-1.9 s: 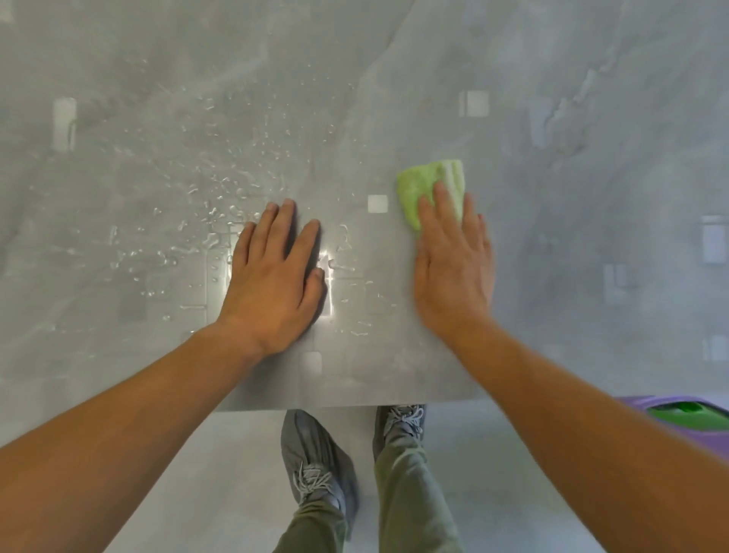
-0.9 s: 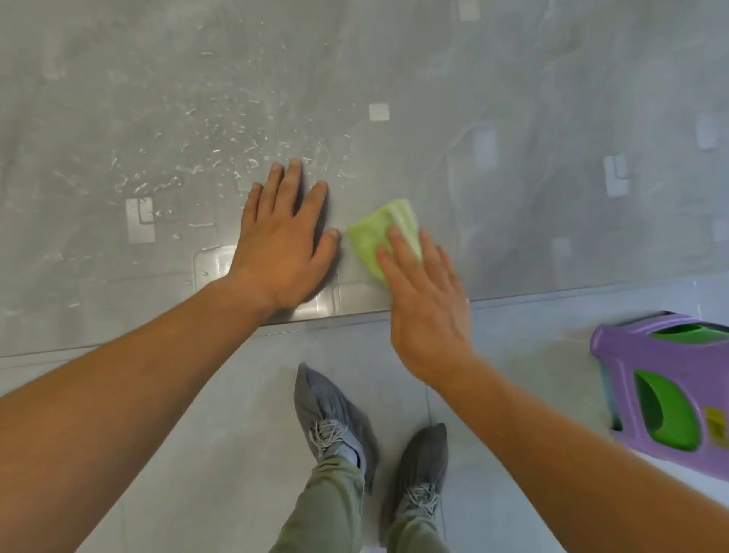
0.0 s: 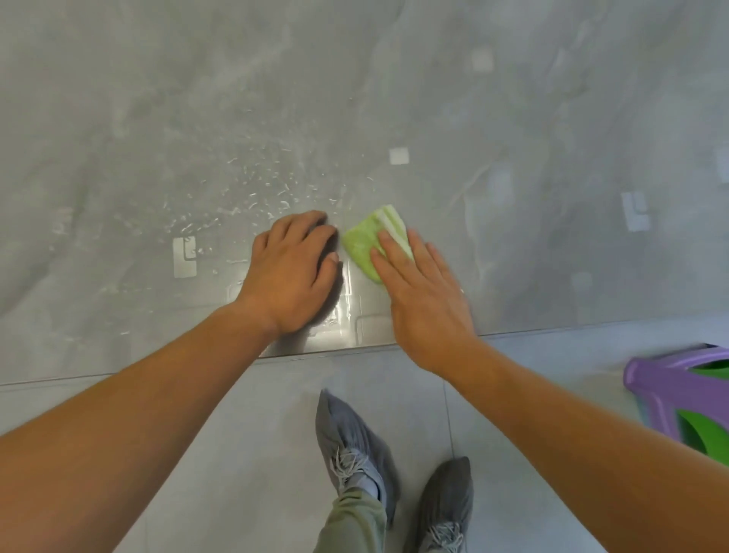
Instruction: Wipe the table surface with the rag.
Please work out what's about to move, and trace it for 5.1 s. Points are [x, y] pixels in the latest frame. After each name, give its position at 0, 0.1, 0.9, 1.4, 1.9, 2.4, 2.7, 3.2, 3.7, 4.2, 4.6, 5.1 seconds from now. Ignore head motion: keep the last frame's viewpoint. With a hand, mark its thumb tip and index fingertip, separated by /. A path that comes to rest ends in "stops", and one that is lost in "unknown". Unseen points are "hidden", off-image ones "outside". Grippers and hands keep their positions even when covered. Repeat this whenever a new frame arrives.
green rag: [378, 243] [389, 225] [404, 222] [411, 65] outside outside outside outside [344, 7] outside [321, 7] outside
left hand: [333, 254]/[333, 232] [333, 251]/[333, 233] [412, 170]/[396, 189] [384, 31]/[383, 42] [314, 4]/outside [294, 20]/outside [293, 15]/outside [277, 18]/outside [266, 31]/[261, 8] [264, 49]/[255, 20] [258, 70]/[239, 32] [259, 70]/[241, 33]
right hand: [403, 293]/[380, 249] [413, 270]/[389, 227] [402, 228]/[423, 229] [414, 84]/[428, 72] [353, 15]/outside outside outside outside [354, 30]/[331, 4] [359, 10]/outside [340, 28]/[310, 2] [397, 8]/outside

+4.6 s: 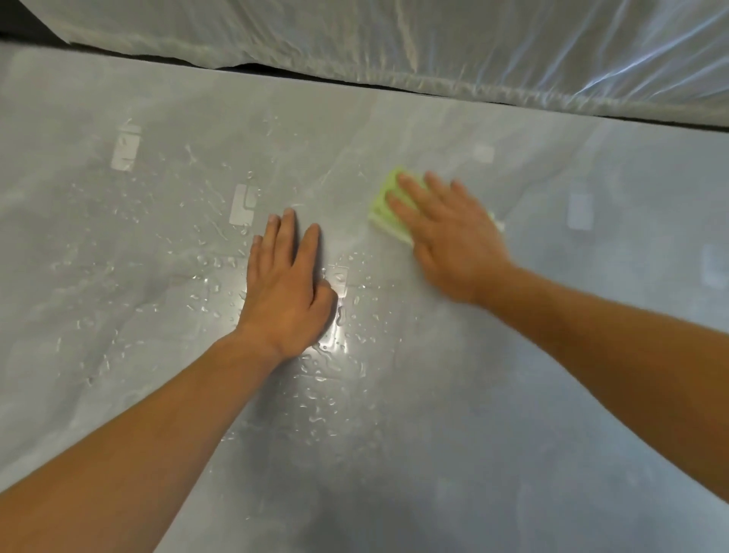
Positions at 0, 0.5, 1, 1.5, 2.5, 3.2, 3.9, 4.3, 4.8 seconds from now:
green rag: [408, 209] [498, 199] [482, 257] [383, 241] [362, 380] [338, 331] [435, 429] [352, 375] [325, 439]
left hand: [322, 276]/[311, 219] [323, 276]/[312, 219] [306, 302]/[304, 252] [299, 328]/[299, 270] [290, 362]/[297, 306] [248, 400]/[256, 346] [244, 470]/[255, 405] [240, 477]/[248, 411] [215, 493]/[222, 425]
right hand: [424, 239]/[397, 196] [492, 229]/[485, 183] [470, 292]/[478, 242] [372, 276]/[373, 223] [371, 427]/[345, 374] [334, 372]/[325, 318] [428, 471]/[437, 411] [344, 413]/[343, 357] [334, 482]/[310, 430]

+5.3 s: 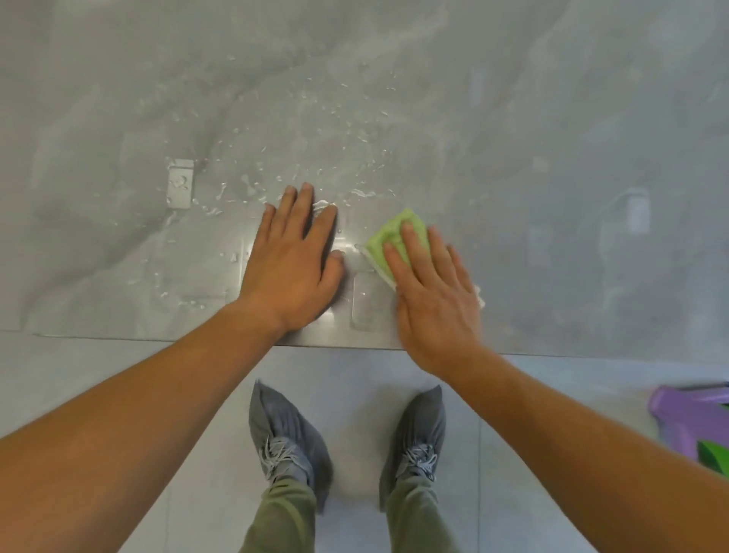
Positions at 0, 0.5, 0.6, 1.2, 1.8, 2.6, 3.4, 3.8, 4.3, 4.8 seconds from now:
green rag: [403, 249] [360, 224] [381, 192] [305, 253] [376, 134] [377, 107] [333, 88] [347, 29] outside outside
left hand: [334, 249]/[328, 204] [283, 246]/[282, 201] [272, 240]/[273, 202] [253, 204]/[243, 153] [251, 191]/[247, 144] [283, 83]/[261, 35] [280, 21]/outside outside outside outside
right hand: [408, 289]/[392, 239] [378, 261]/[353, 216] [385, 230]/[376, 180] [317, 295]/[290, 248] [375, 169]/[370, 120] [388, 142]/[370, 98] [354, 126]/[319, 83] [361, 67]/[332, 24] outside outside

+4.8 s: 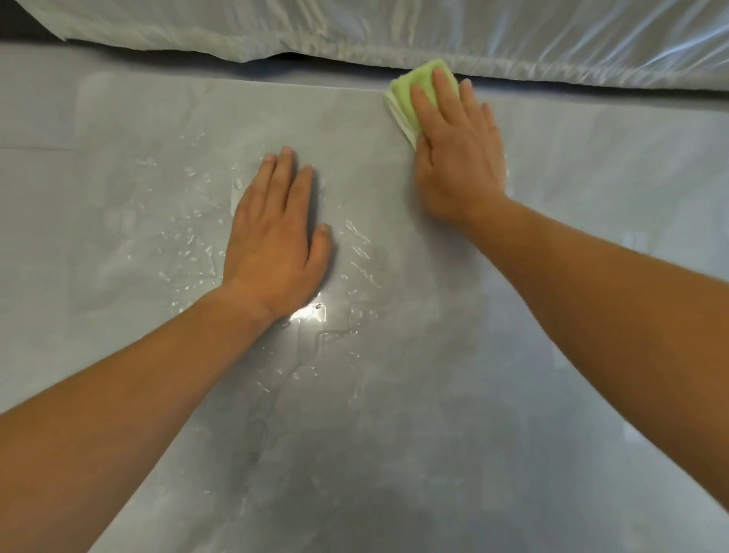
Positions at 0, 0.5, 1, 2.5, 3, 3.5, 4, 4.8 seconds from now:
green rag: [427, 103] [378, 134] [343, 227] [382, 313] [317, 425] [312, 485] [322, 508] outside
left hand: [321, 221]/[301, 166] [307, 222]/[283, 161] [282, 246]/[267, 193] [273, 381]/[252, 315] [248, 457]/[238, 386] [226, 513]/[215, 438] outside/[209, 487] outside/[177, 516]
right hand: [431, 141]/[421, 88] [383, 182]/[364, 126] [364, 265]/[328, 224] [383, 359]/[370, 299] [340, 473]/[302, 422] [339, 530]/[299, 481] outside/[314, 494] outside

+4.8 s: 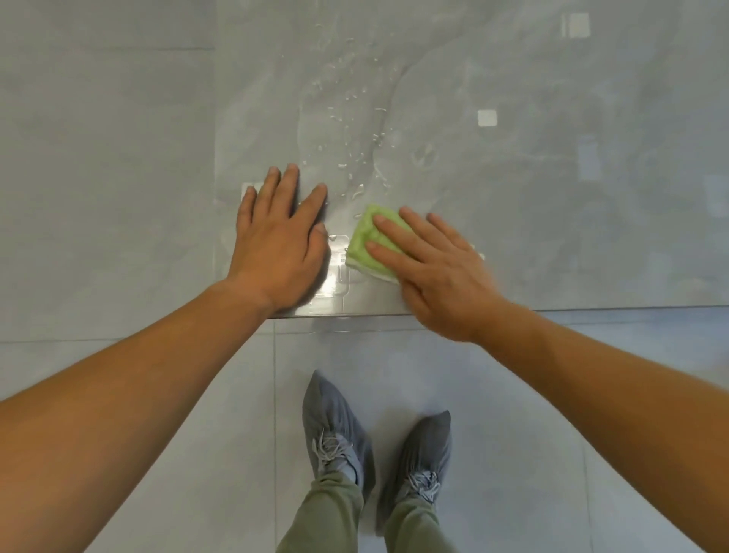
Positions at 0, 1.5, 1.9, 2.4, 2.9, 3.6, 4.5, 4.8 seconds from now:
green rag: [386, 244] [417, 23] outside outside outside outside outside outside
left hand: [318, 223]/[318, 185] [316, 98]/[301, 69] outside outside outside outside outside outside
right hand: [407, 274]/[374, 238] [411, 59]/[405, 19] outside outside outside outside outside outside

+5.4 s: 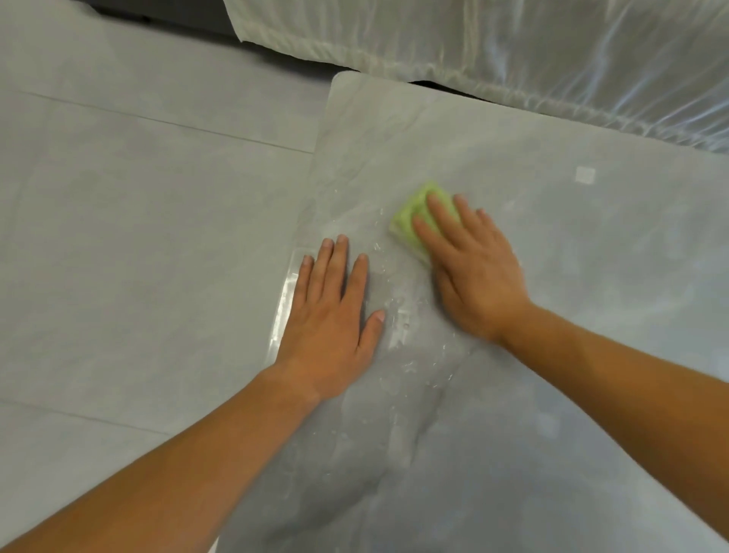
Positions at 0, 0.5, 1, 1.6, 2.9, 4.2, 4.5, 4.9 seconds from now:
green rag: [429, 222] [398, 239] [347, 177] [411, 256] [353, 275] [463, 432] [416, 413] [349, 418]
left hand: [381, 305]/[361, 250] [370, 336]/[347, 279] [357, 360]/[343, 302] [358, 373]/[341, 312] [355, 466]/[341, 403] [339, 509]/[341, 441] [314, 540]/[317, 472] outside/[317, 486]
right hand: [441, 260]/[418, 217] [420, 269]/[390, 232] [365, 202]/[338, 169] [433, 285]/[403, 253] [374, 298]/[346, 261] [445, 468]/[454, 414] [418, 450]/[410, 400] [366, 456]/[345, 405]

